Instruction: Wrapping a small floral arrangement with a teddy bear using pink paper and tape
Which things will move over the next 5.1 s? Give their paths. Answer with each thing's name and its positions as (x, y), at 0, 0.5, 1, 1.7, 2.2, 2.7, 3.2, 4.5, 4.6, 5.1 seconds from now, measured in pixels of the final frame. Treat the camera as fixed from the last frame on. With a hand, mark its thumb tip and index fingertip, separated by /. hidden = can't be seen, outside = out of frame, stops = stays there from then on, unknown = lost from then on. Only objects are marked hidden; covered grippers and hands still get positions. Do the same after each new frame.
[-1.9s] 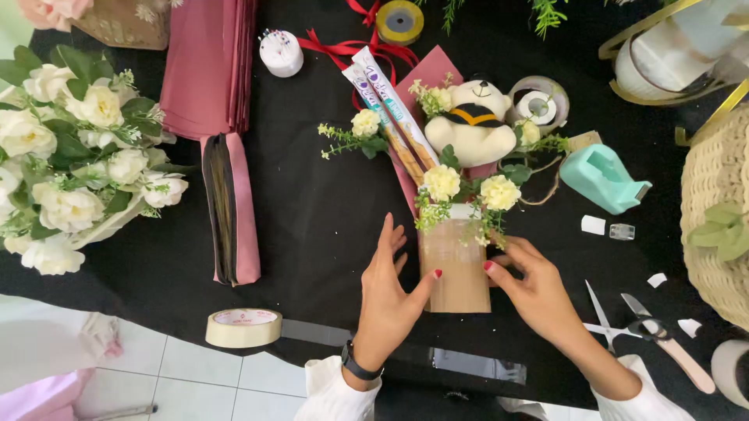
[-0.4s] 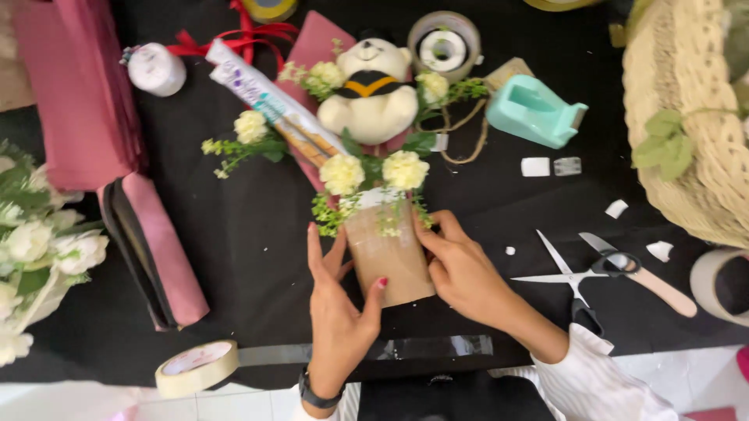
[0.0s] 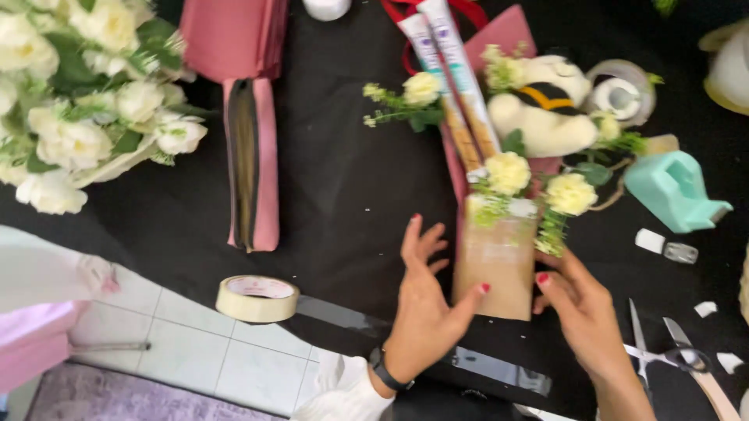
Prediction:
teddy bear bouquet on cardboard base: (506, 175) (507, 170) (496, 187) (536, 190) stops
yellowish clear tape roll with pulled-out strip: (258, 298) (258, 298) (258, 298) (258, 298) (258, 298) (258, 298) (258, 298) (268, 314) (277, 309) (279, 303)
left hand: (481, 286)/(416, 218) (460, 320)/(419, 243) (475, 320)/(432, 239) (499, 350)/(509, 329) (533, 384)/(560, 368) (551, 412)/(572, 370) (562, 410)/(560, 377) (223, 324)/(257, 293) (229, 311)/(267, 287) (244, 299)/(261, 276)
right hand: (544, 282)/(546, 246) (540, 288)/(544, 245) (527, 287)/(533, 260) (596, 382)/(597, 382) (561, 388)/(563, 389) (570, 395)/(569, 397) (570, 401)/(564, 397) (642, 413)/outside (643, 416)/outside (612, 404)/(612, 399)

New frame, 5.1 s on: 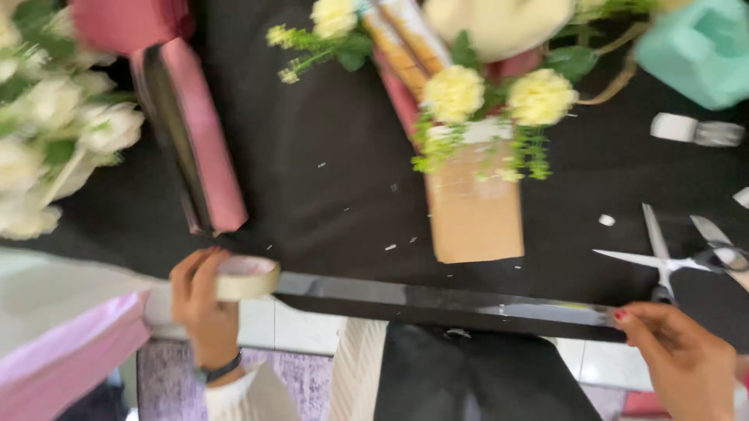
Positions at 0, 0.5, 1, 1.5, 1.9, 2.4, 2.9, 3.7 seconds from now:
left hand: (217, 277)/(224, 253) (211, 263)/(214, 256) (218, 287)/(200, 250) unknown
right hand: (625, 313)/(625, 307) (601, 324)/(603, 323) (596, 322)/(600, 320) (604, 324)/(604, 318) (615, 325)/(615, 323) (691, 312)/(701, 295) (676, 310)/(682, 300) (661, 307)/(666, 295)

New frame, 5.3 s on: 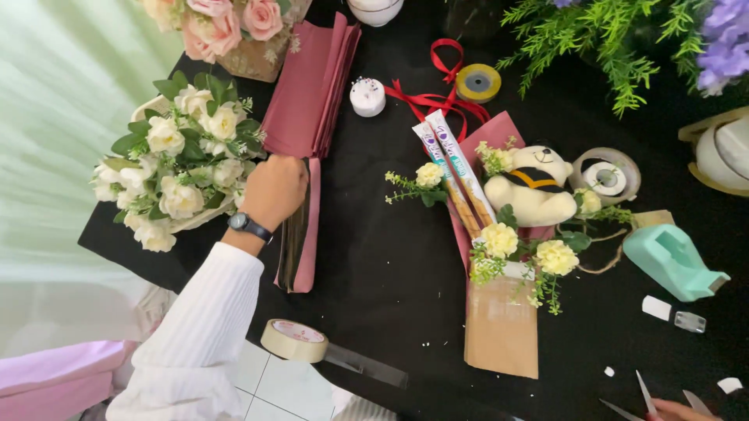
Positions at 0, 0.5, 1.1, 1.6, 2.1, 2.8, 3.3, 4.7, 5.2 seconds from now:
teddy bear bouquet on cardboard base: (509, 240) (509, 240) (509, 240) (509, 240) (509, 240) (469, 225) (461, 234) (475, 242) (475, 242)
pink wrapping paper sheet: (300, 94) (304, 84) (493, 147) (654, 354) (715, 387) (679, 370) (581, 343) (559, 335) (555, 327)
jute twine with tag: (609, 248) (609, 248) (609, 248) (609, 248) (609, 248) (609, 248) (609, 248) (609, 248) (586, 221)
left hand: (299, 177)/(296, 181) (312, 128)/(310, 126) (500, 272)/(523, 237) (593, 420)/(631, 399) (548, 359)/(481, 291) (475, 346)/(448, 271) (481, 330)/(441, 267) (523, 412)/(537, 378) (522, 409)/(534, 375)

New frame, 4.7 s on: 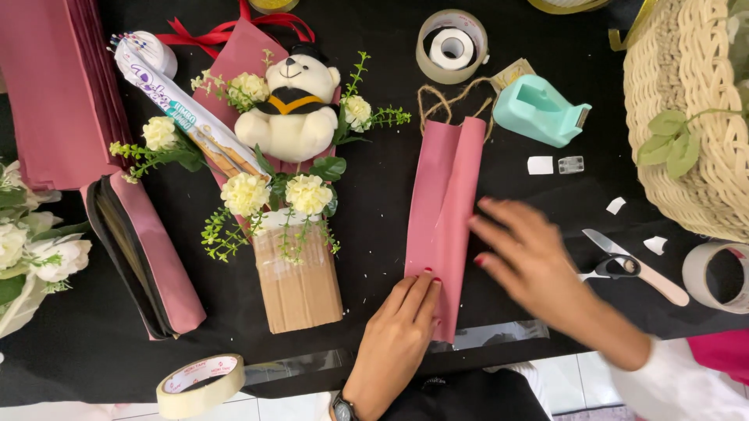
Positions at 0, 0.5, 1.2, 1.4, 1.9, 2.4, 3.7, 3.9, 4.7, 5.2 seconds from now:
jute twine with tag: (459, 103) (429, 95) (458, 41) (463, 44) (460, 57) stops
clear tape roll with small white roll inside: (452, 46) (452, 46) outside outside outside stops
right hand: (480, 257)/(474, 223) (428, 111)/(445, 97) outside outside (475, 190)/(473, 188) (465, 246)/(461, 196) (481, 233)/(465, 217) (486, 203)/(469, 190) (482, 166)/(477, 148) (467, 154)/(464, 138)

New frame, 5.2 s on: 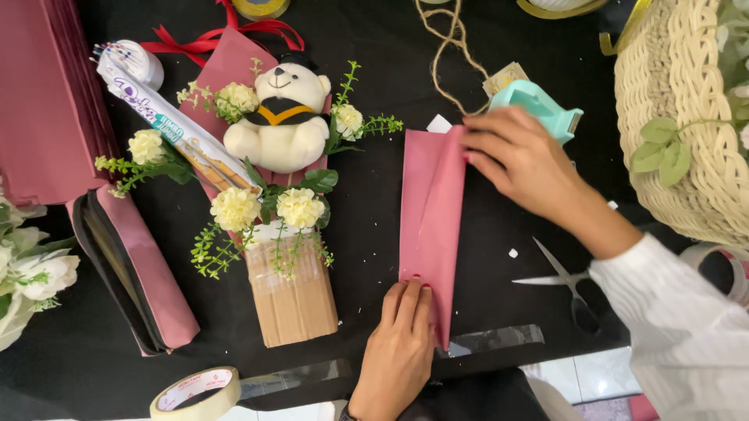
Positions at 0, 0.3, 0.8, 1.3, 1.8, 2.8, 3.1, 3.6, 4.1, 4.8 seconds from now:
pink wrapping paper sheet: (431, 234) (430, 234) (437, 233) (432, 233) (430, 235) (429, 219) (426, 219) (425, 221) (424, 222) (434, 223)
black-handled scissors: (569, 280) (569, 280) (569, 280) (569, 280) (569, 280) (569, 280) (567, 267) (577, 285) (588, 392) (564, 356)
small white paper square: (439, 124) (471, 121) (487, 129) stops
left hand: (426, 326)/(425, 288) (429, 322)/(426, 287) (427, 328)/(433, 285) (423, 337)/(441, 294) (420, 337)/(441, 294) (437, 326)/(447, 279) (434, 318)/(444, 280) (431, 313)/(454, 278) (445, 318)/(475, 290) (511, 339)/(515, 338)
right hand: (462, 155)/(460, 139) (471, 94)/(502, 16) (466, 267)/(456, 262) (480, 289)/(454, 265) (482, 190)/(469, 158) (503, 263)/(513, 239) (577, 296)/(581, 255) (593, 318)/(584, 280) (553, 384)/(569, 371) (532, 357)/(563, 355)

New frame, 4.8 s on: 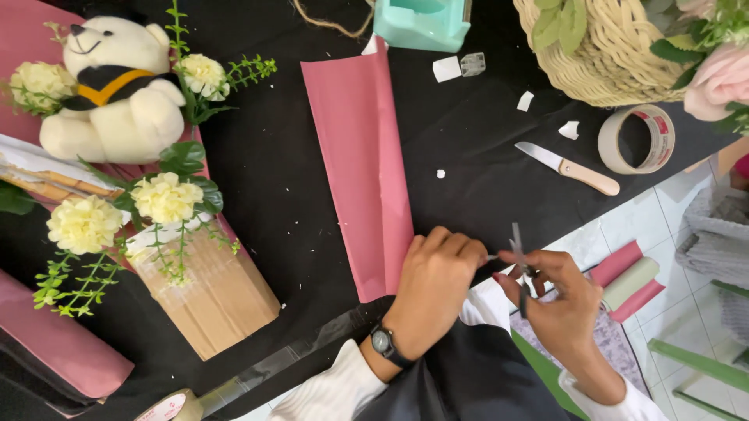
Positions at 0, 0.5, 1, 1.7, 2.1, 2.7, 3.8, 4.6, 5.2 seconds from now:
pink wrapping paper sheet: (360, 173) (360, 173) (360, 173) (360, 173) (360, 173) (360, 173) (364, 187) stops
black-handled scissors: (522, 267) (504, 294) (492, 290) (565, 231) (535, 162) stops
left hand: (474, 264)/(477, 262) (478, 255)/(482, 260) (478, 254)/(482, 259) (471, 241)/(480, 246) (475, 242)/(481, 242) (473, 257)/(479, 209) (404, 244)/(406, 208) (406, 244)/(396, 207) (403, 248)/(398, 210)
right hand: (497, 274)/(523, 264) (487, 331)/(510, 299) (467, 321)/(493, 294) (534, 285)/(572, 240) (538, 206)/(554, 173) (495, 244)/(493, 241) (409, 160)/(386, 137) (388, 137)/(375, 107) (390, 119)/(365, 63)

